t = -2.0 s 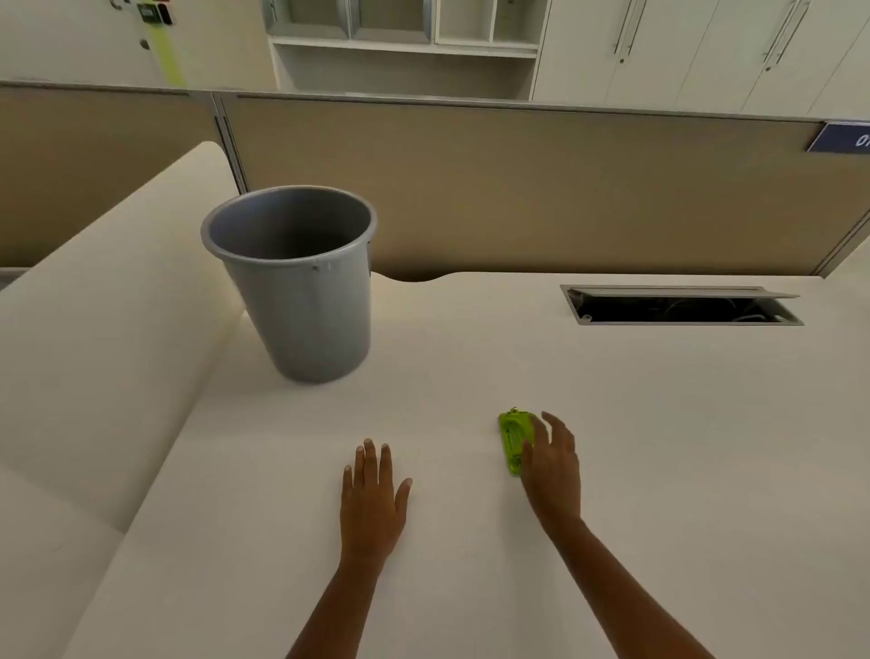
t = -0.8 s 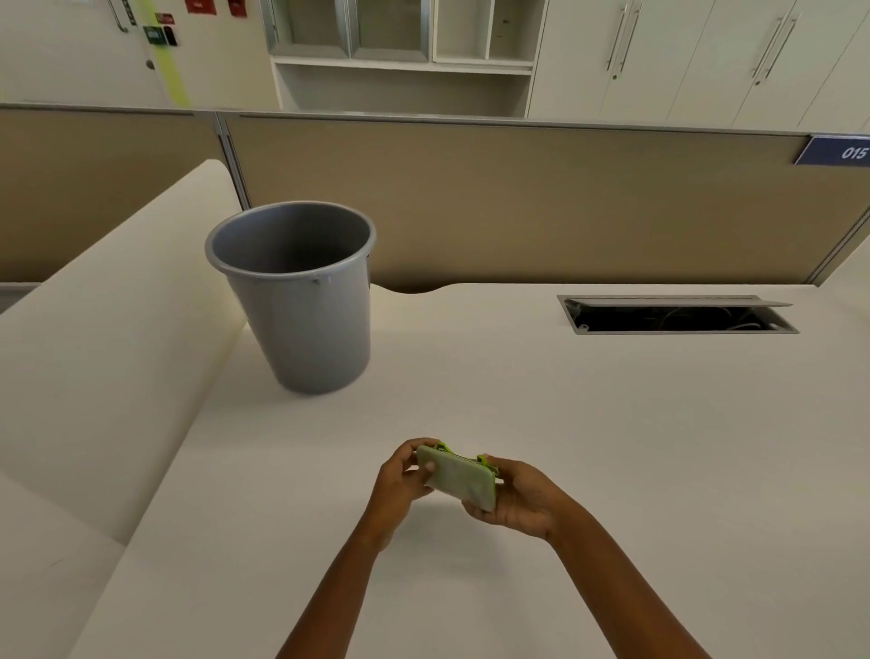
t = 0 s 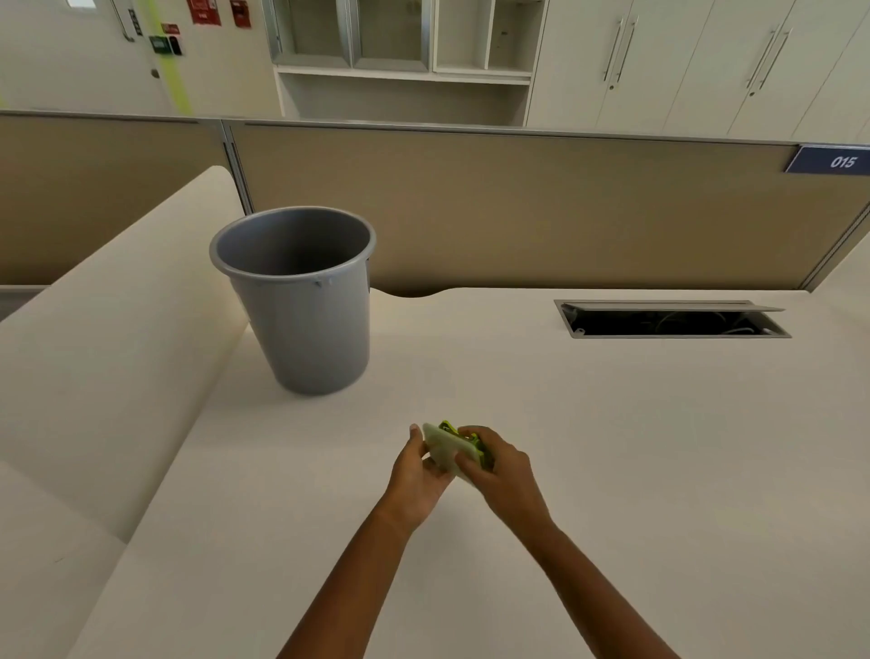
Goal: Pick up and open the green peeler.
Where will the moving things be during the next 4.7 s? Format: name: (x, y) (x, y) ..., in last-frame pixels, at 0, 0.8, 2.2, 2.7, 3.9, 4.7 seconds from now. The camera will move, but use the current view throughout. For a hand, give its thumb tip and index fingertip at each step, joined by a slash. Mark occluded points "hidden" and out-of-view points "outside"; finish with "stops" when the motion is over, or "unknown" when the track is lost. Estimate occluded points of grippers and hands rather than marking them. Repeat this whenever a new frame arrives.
green peeler body: (462, 442) (441, 466) (433, 447) (434, 446) (451, 456) (471, 418)
left hand: (417, 427)/(453, 432) (414, 429)/(450, 437) (394, 421)/(436, 414) (396, 420)/(437, 412) (426, 430)/(454, 433) (447, 419)/(474, 414)
right hand: (455, 448)/(454, 428) (468, 432)/(459, 415) (465, 450)/(449, 456) (468, 457)/(451, 459) (455, 428)/(439, 427) (481, 396)/(466, 398)

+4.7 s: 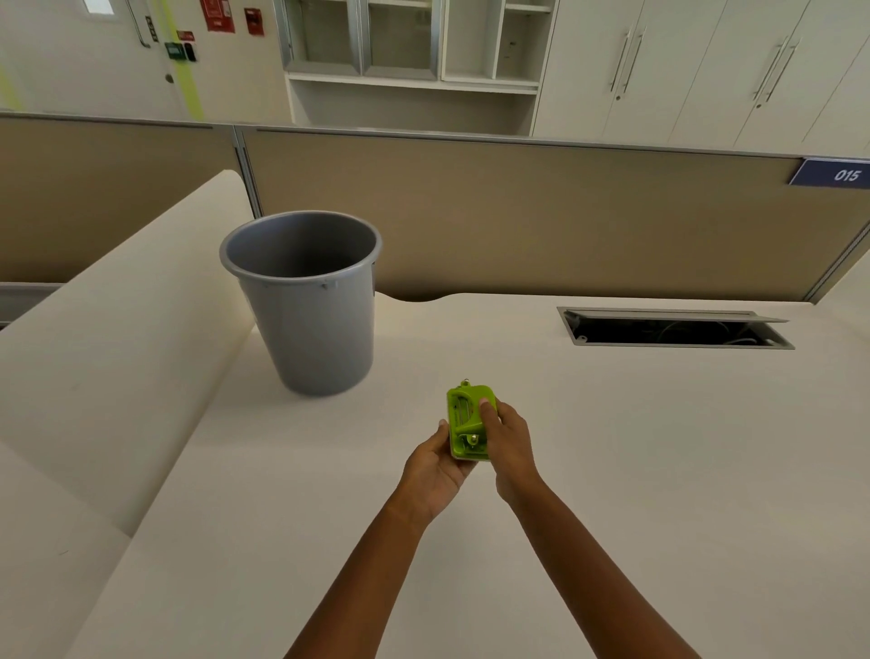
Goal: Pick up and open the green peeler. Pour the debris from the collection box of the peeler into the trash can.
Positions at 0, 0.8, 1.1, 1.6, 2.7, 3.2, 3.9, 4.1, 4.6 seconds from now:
green peeler body: (472, 421) (479, 412) (479, 415) (457, 446) (456, 445) (458, 438) (497, 408) (497, 411) (496, 419)
clear plastic collection box: hidden hidden hidden hidden hidden (443, 456) (460, 440) (461, 439) (445, 443)
left hand: (448, 422)/(475, 417) (463, 442)/(478, 426) (460, 447)/(477, 428) (425, 426)/(457, 412) (424, 424)/(459, 417) (423, 421)/(462, 415) (430, 423)/(465, 415) (430, 422)/(467, 412) (417, 420)/(455, 416)
right hand: (482, 400)/(467, 401) (492, 392)/(476, 391) (491, 393)/(477, 399) (466, 422)/(458, 416) (470, 422)/(461, 435) (473, 421)/(469, 425) (488, 428)/(503, 419) unknown

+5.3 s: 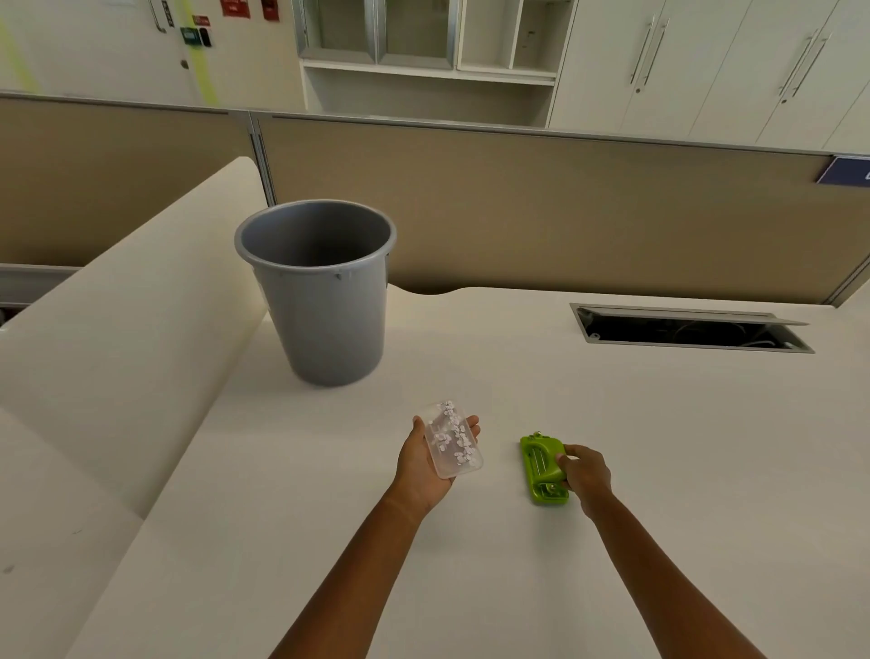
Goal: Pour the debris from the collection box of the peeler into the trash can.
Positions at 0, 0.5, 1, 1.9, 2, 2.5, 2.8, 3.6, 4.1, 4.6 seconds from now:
clear plastic collection box: (450, 439) (456, 437) (462, 429) (474, 421) (470, 411) (422, 316) (376, 246) (297, 254) (305, 260) (299, 231)
left hand: (421, 416)/(459, 411) (429, 416)/(466, 416) (432, 410)/(466, 404) (437, 401)/(442, 393) (417, 386)/(408, 374) (315, 283)/(271, 253) (314, 252)/(256, 219) (325, 259)/(244, 217) stops
right hand: (559, 458)/(557, 451) (560, 460)/(557, 453) (512, 428)/(490, 436) (489, 413)/(457, 414) (484, 403)/(453, 406) (435, 311)/(406, 312) (391, 246)/(363, 244) (282, 234)/(296, 245) (278, 250)/(288, 253) (300, 211)/(297, 228)

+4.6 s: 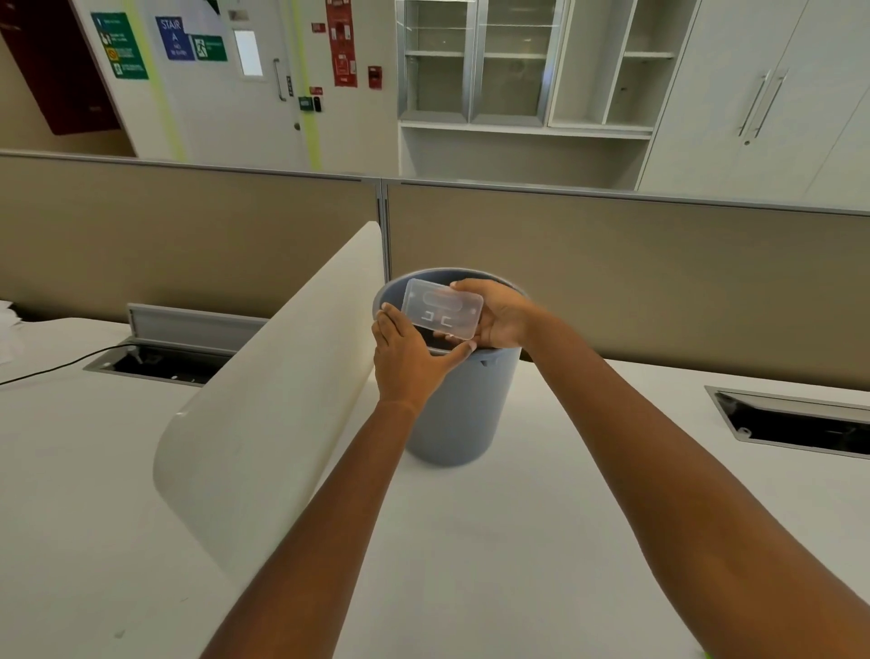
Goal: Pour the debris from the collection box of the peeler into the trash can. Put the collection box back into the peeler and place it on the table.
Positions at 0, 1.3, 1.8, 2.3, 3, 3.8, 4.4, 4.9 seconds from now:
clear plastic collection box: (442, 308) (450, 315) (458, 309) (455, 317) (470, 303) (561, 334) (635, 491) (627, 584)
left hand: (469, 341)/(387, 296) (469, 342)/(386, 296) (468, 343)/(388, 297) (468, 343)/(387, 299) (465, 341)/(410, 316) (459, 346)/(386, 308) (542, 499)/(509, 468) (587, 558)/(636, 574)
right hand: (447, 290)/(438, 304) (464, 301)/(465, 298) (475, 302)/(476, 300) (469, 322)/(473, 316) (485, 312)/(491, 305) (564, 351)/(568, 346) (634, 508)/(641, 498) (637, 603)/(624, 592)

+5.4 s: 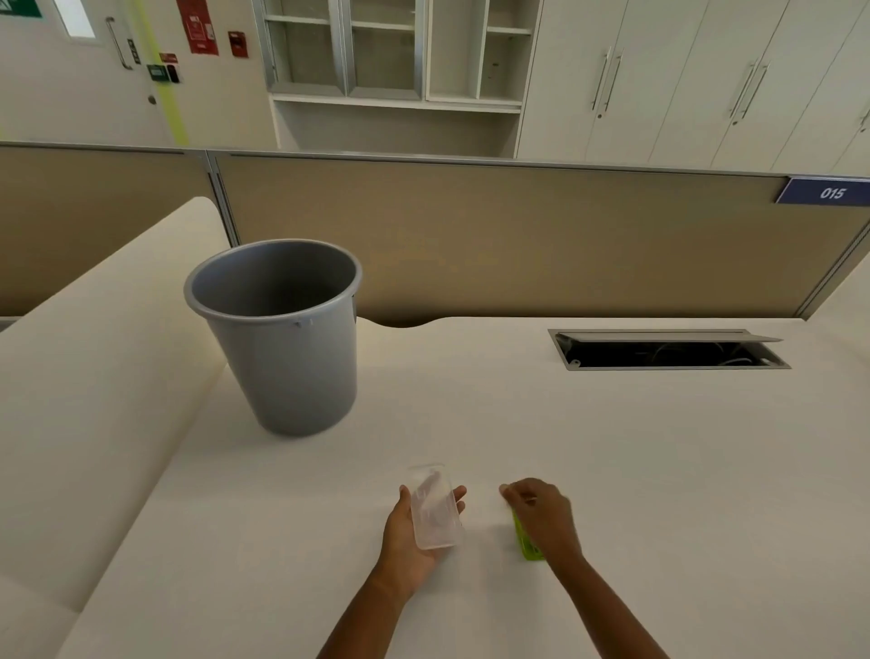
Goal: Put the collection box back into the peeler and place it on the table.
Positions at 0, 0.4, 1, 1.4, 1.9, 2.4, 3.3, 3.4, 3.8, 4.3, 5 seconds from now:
green peeler body: (531, 527) (534, 520) (459, 505) (448, 512) (444, 514) (441, 522) (435, 510) (438, 508) (458, 507) (461, 499) (472, 484)
left hand: (409, 485)/(444, 477) (404, 488)/(437, 479) (420, 491)/(454, 485) (418, 490)/(454, 490) (417, 477)/(448, 479) (415, 478)/(438, 489) (403, 475)/(419, 473) (405, 473)/(421, 470) (436, 487)/(457, 489) (443, 490)/(455, 506) (453, 519)/(467, 512)
right hand: (507, 487)/(507, 501) (544, 496)/(544, 496) (473, 483)/(465, 481) (459, 489)/(450, 489) (456, 494)/(448, 491) (448, 502)/(440, 498) (466, 532)/(457, 540) (466, 509)/(453, 518) (461, 494)/(453, 501) (465, 489)/(460, 497) (474, 478)/(468, 485)

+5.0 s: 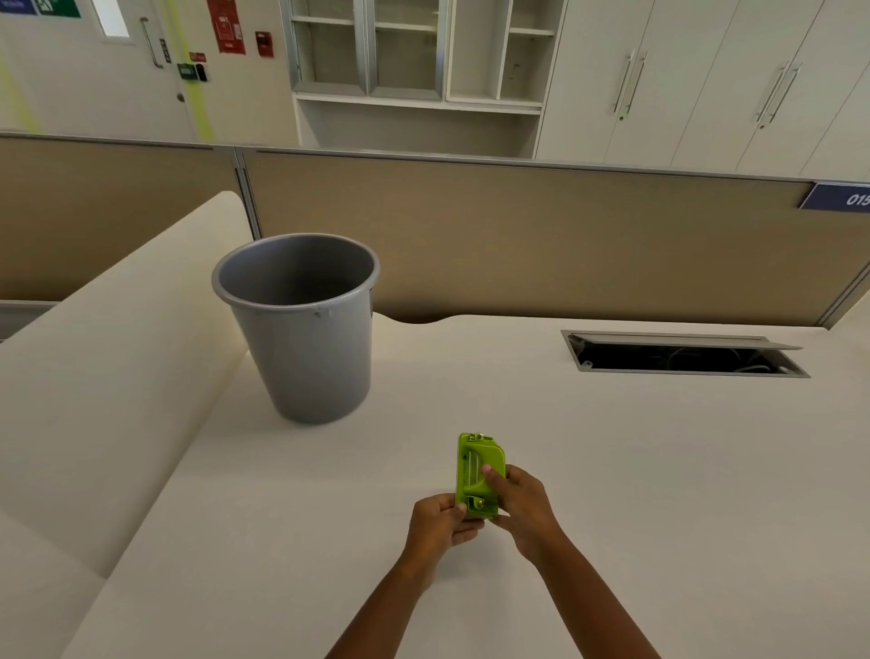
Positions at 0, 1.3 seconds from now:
green peeler body: (480, 476) (538, 489)
left hand: (461, 508)/(475, 503) (428, 507)/(418, 533)
right hand: (482, 469)/(476, 476) (540, 482)/(544, 493)

